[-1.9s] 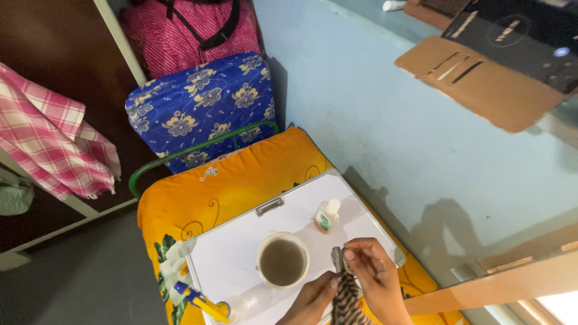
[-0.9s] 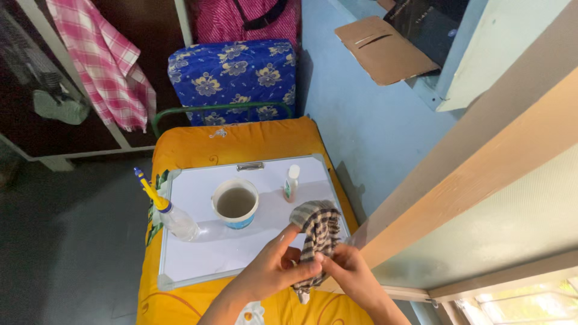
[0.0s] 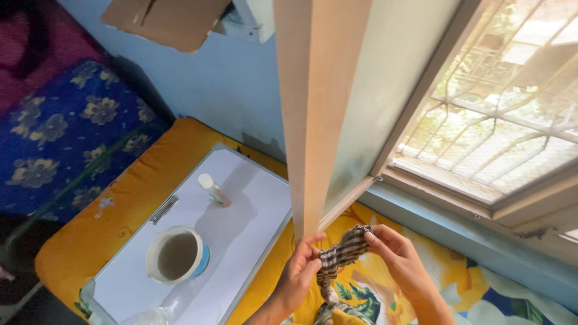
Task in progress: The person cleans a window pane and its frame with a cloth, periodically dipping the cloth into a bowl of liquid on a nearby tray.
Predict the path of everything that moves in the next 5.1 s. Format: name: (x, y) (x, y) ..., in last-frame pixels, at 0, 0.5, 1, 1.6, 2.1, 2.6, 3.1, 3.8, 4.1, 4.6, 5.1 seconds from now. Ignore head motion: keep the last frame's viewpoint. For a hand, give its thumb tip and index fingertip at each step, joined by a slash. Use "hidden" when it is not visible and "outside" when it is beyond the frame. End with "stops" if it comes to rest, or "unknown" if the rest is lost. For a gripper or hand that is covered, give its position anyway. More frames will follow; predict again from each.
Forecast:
black and white checkered cloth: (340, 257) (366, 247) (377, 232) (375, 213) (379, 214) (364, 178) (345, 154) (374, 200) (399, 214) (409, 189) (399, 208)
left hand: (321, 261)/(324, 235) (347, 254)/(345, 242) (353, 242)/(349, 235) (364, 221)/(363, 217) (366, 228)/(368, 223) (371, 213)/(370, 188) (361, 241)/(355, 227) (363, 209)/(351, 202) (379, 200)/(378, 193) (384, 188)/(378, 179) (368, 212)/(368, 206)
right hand: (368, 238)/(360, 237) (386, 247)/(383, 232) (402, 233)/(395, 220) (390, 201)/(380, 204) (396, 192)/(389, 191) (359, 211)/(353, 189) (337, 180)/(329, 161) (385, 184)/(382, 178) (411, 176)/(411, 172) (434, 165)/(435, 162) (431, 190)/(430, 186)

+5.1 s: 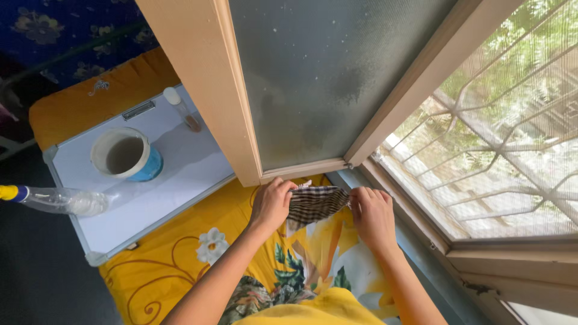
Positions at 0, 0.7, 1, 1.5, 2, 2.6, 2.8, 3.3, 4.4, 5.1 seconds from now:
black and white checkered cloth: (316, 204) (289, 202) (287, 193) (288, 199) (298, 209) (293, 191) (288, 171) (280, 172) (280, 148) (281, 153)
left hand: (288, 195)/(291, 189) (264, 189)/(271, 178) (251, 188)/(255, 187) (264, 196)/(256, 192) (279, 200)/(260, 163) (274, 191)/(274, 190) (269, 179)/(268, 177) (266, 186)/(264, 186) (209, 144)/(252, 142) (234, 159)/(268, 160)
right hand: (353, 200)/(354, 195) (318, 190)/(314, 187) (321, 199)/(319, 193) (318, 194)/(323, 190) (327, 178)/(332, 172) (305, 197)/(307, 188) (311, 176)/(310, 176) (295, 164)/(284, 163) (332, 137)/(292, 141) (297, 159)/(292, 155)

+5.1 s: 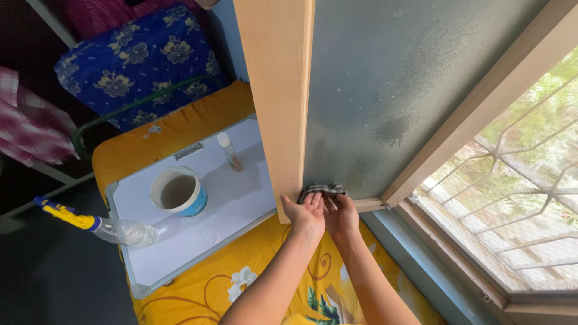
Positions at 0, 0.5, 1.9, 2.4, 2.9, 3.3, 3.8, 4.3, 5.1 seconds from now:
black and white checkered cloth: (323, 191) (328, 158) (326, 154) (344, 84) (338, 127) (338, 76) (335, 122) (338, 69) (321, 185)
left hand: (280, 197)/(310, 197) (288, 163)/(296, 159) (352, 187)/(328, 153) (383, 131)/(354, 80) (371, 170)/(343, 124) (340, 119)/(336, 76) (330, 161)/(333, 124) (339, 111)/(343, 66) (314, 214)/(318, 186)
right hand: (340, 197)/(334, 193) (343, 159)/(341, 157) (343, 158)/(351, 150) (372, 87)/(388, 85) (365, 135)/(383, 126) (349, 109)/(363, 71) (353, 143)/(358, 127) (352, 105)/(355, 64) (331, 206)/(329, 183)

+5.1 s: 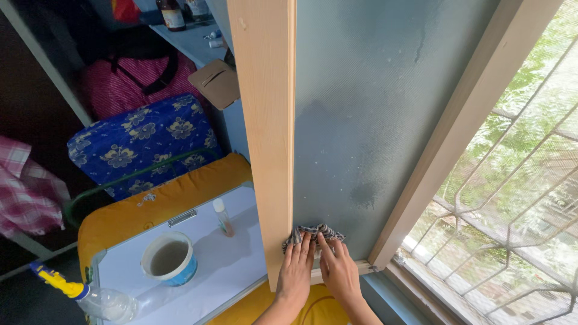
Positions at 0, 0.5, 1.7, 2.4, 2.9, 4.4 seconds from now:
black and white checkered cloth: (314, 237) (315, 262) (327, 210) (346, 119) (374, 9) outside
left hand: (308, 266)/(311, 238) (308, 291)/(310, 267) (341, 234)/(323, 202) (367, 141)/(346, 102) (388, 33)/outside outside
right hand: (323, 257)/(321, 234) (321, 281)/(319, 261) (344, 248)/(345, 223) (350, 215)/(354, 190) (378, 181)/(381, 159) outside

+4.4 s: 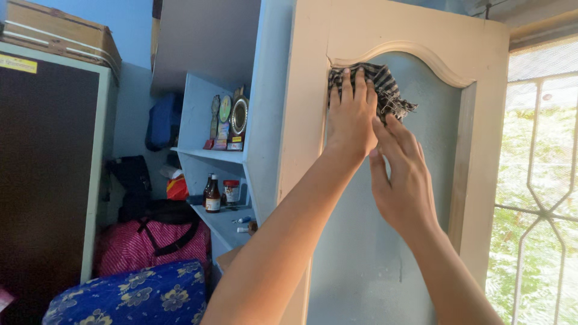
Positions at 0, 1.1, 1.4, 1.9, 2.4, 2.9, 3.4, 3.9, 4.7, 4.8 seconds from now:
black and white checkered cloth: (368, 90) (428, 74) (427, 70) (447, 101) (385, 143) (455, 121) (371, 174) (439, 200) (417, 225) (412, 212)
left hand: (371, 120)/(366, 78) (358, 93)/(345, 61) (362, 92)/(345, 65) (365, 97)/(345, 69) (365, 101)/(343, 76) (373, 107)/(356, 76) (369, 111)/(353, 82) (370, 111)/(355, 84) (404, 182)/(407, 150) (434, 284)/(451, 250)
right hand: (378, 153)/(377, 121) (387, 86)/(400, 61) (404, 80)/(407, 70) (422, 111)/(433, 93) (363, 169)/(353, 141) (421, 124)/(437, 98) (357, 200)/(348, 172) (408, 194)/(428, 173) (381, 225)/(403, 203) (382, 231)/(383, 212)

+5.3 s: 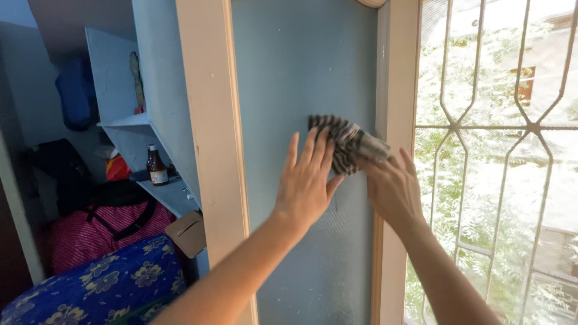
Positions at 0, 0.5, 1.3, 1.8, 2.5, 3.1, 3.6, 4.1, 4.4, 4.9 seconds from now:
black and white checkered cloth: (346, 144) (319, 141) (317, 187) (321, 187) (313, 196) (322, 225) (358, 219) (325, 244) (337, 247) (357, 229)
left hand: (343, 176)/(328, 142) (356, 234)/(352, 222) (311, 196)/(319, 160) (313, 215)/(305, 176) (360, 267)/(355, 251) (322, 234)/(319, 194) (347, 313)/(335, 273) outside (343, 258)/(356, 240) (313, 255)/(321, 229)
right hand: (370, 170)/(357, 157) (306, 169)/(304, 162) (334, 200)/(344, 179) (328, 187)/(340, 171) (311, 236)/(305, 232) (332, 257)/(335, 245) (322, 204)/(352, 188) (296, 280)/(284, 249) (305, 310)/(293, 277) (354, 242)/(363, 230)

